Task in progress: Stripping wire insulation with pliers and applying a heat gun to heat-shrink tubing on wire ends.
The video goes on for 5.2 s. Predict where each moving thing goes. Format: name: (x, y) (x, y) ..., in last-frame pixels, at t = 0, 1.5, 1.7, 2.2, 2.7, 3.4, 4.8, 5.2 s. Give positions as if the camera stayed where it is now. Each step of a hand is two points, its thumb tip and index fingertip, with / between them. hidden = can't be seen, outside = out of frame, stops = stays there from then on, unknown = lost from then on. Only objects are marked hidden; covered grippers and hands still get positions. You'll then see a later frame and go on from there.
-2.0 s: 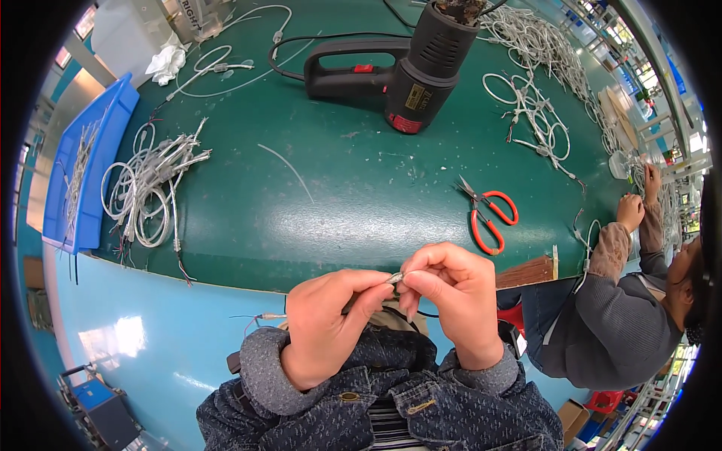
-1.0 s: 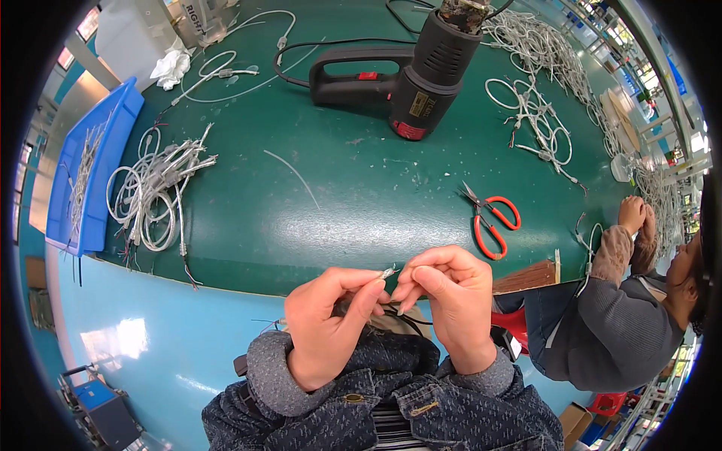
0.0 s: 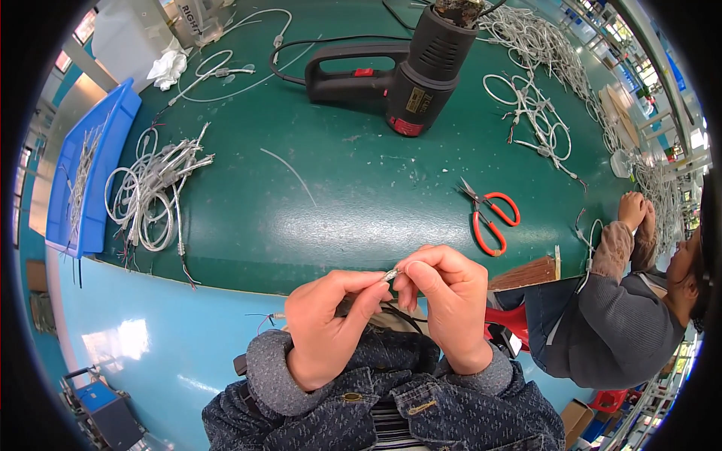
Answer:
grey-white cable with connector: (388, 276) (392, 276) (392, 276) (391, 275) (383, 271) (344, 312) (345, 323) (346, 322)
left hand: (377, 288)/(377, 276) (378, 288)/(378, 277) (378, 288)/(378, 277) (378, 286)/(378, 277) (370, 281)/(373, 275) (352, 264)/(368, 271) (356, 271)/(377, 281) (356, 272)/(376, 279)

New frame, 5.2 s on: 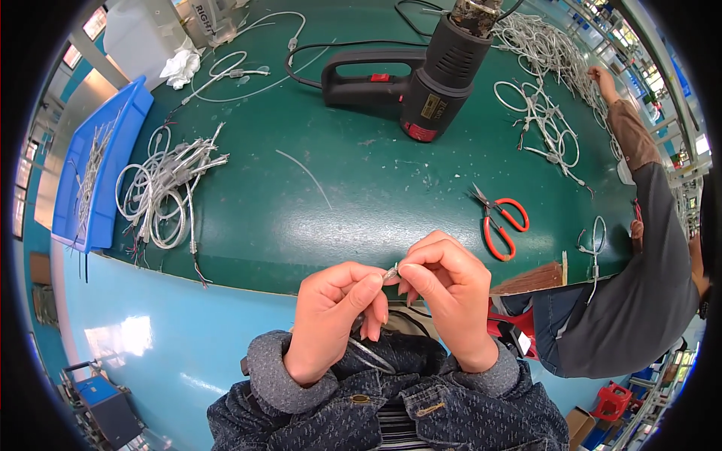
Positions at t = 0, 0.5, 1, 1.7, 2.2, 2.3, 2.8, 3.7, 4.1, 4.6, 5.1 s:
grey-white cable with connector: (360, 322) (359, 321) (359, 334) (389, 45) outside outside (454, 10) (482, 19) (478, 28) (482, 32) (490, 26)
left hand: (371, 274)/(390, 280) (374, 274)/(390, 279) (377, 275)/(393, 274) (376, 62)/(390, 50) (419, 1)/outside (417, 3)/outside (432, 20)/outside (459, 37)/(462, 10) (460, 40)/(462, 14) (464, 40)/(468, 19) (464, 42)/(469, 21)
right hand: (407, 264)/(401, 265) (407, 267)/(402, 263) (425, 266)/(409, 259) (491, 231)/(480, 223) (477, 242)/(474, 230) (473, 245)/(475, 227) (545, 140)/(554, 119) (513, 23)/(513, 17) (539, 44)/(536, 28) (522, 33)/(516, 1) (521, 28)/(509, 8)

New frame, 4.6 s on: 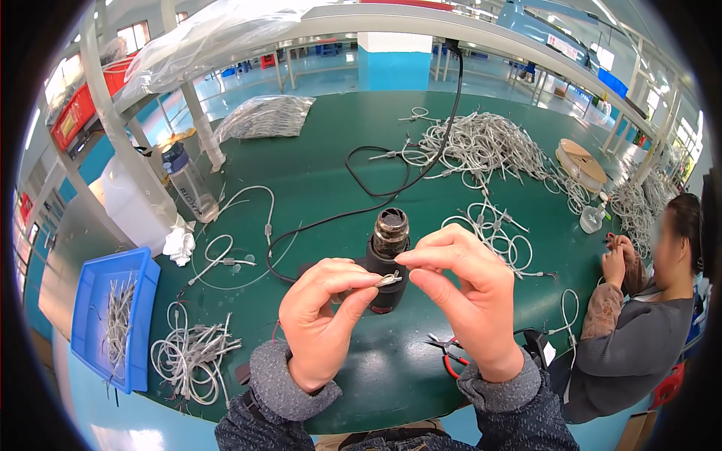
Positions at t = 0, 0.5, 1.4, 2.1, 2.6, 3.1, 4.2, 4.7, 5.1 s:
grey-white cable with connector: (386, 281) (388, 282) (371, 225) stops
left hand: (375, 290)/(373, 278) (376, 292)/(374, 280) (357, 237)/(358, 226) (362, 233)/(362, 225) (366, 234)/(365, 223) (361, 231)/(361, 223) (358, 231)/(357, 222) (360, 232)/(359, 222) (361, 235)/(360, 225)
right hand: (411, 279)/(401, 259) (410, 276)/(398, 265) (466, 351)/(465, 344) stops

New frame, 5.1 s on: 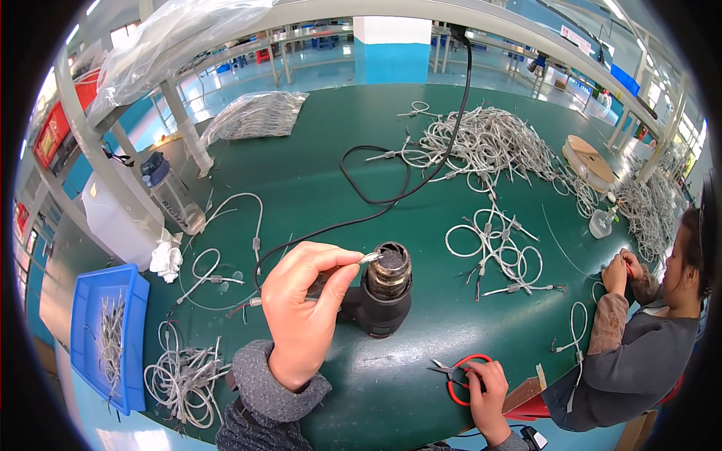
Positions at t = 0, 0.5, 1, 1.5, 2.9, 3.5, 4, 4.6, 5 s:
grey-white cable with connector: (369, 258) (366, 258) (367, 260) (300, 386) outside outside outside stops
red-handled cutting pliers: (456, 375) (456, 375) (456, 375) (457, 374) (424, 445) (425, 442) (430, 439) (423, 442) (423, 441)
left hand: (353, 269)/(352, 257) (351, 267)/(349, 256) (349, 263)/(353, 257) (324, 335)/(341, 308) (373, 446)/(385, 442) (376, 440)/(391, 435) (374, 435)/(387, 432) stops
right hand: (473, 373)/(471, 366) (472, 373)/(470, 366) (473, 373)/(470, 366) (473, 379)/(472, 365) (415, 437)/(408, 419) (417, 432)/(409, 414) (422, 431)/(415, 413) (414, 437)/(407, 418) (416, 439)/(407, 418)

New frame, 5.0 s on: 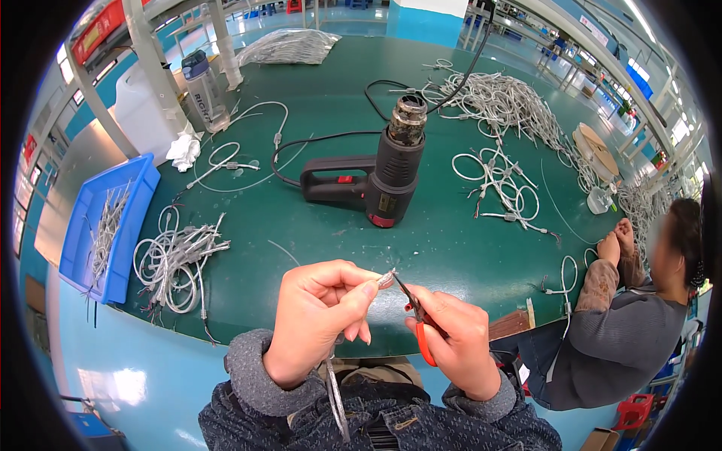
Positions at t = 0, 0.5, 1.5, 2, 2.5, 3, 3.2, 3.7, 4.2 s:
grey-white cable with connector: (335, 342) (327, 355) (332, 359) (303, 280) (379, 113) (391, 112) stops
red-handled cutting pliers: (420, 315) (423, 318) (442, 314) (431, 311) (430, 313) (430, 309) stops
left hand: (370, 284)/(383, 283) (372, 291)/(382, 285) (372, 289)/(386, 285) (329, 199)/(343, 186) (365, 122)/(370, 111) (375, 121)/(380, 109) stops
right hand: (410, 322)/(406, 283) (417, 325)/(408, 288) (441, 318)/(432, 282) (430, 318)/(428, 294) stops

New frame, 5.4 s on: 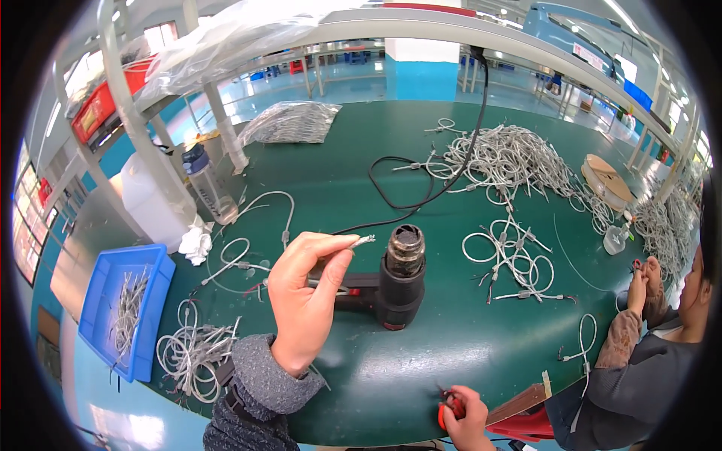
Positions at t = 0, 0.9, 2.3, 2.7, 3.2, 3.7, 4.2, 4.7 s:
grey-white cable with connector: (362, 241) (189, 331) hidden hidden hidden hidden hidden hidden
red-handled cutting pliers: (449, 405) (434, 399) stops
grey-white cable with connector: hidden hidden (471, 403) (332, 443) outside (359, 450) (370, 450) outside
left hand: (350, 255)/(354, 240) (181, 327)/(180, 316) (389, 428)/(397, 409) (321, 416)/(342, 413) (361, 432)/(375, 433) (350, 418)/(358, 408) (362, 422)/(366, 413) (348, 433)/(351, 426)
right hand: (442, 406)/(451, 385) (440, 392)/(443, 375) (534, 386)/(527, 379) outside (370, 420)/(356, 416) (375, 420)/(368, 425) (380, 424)/(377, 427) (367, 432)/(374, 433)

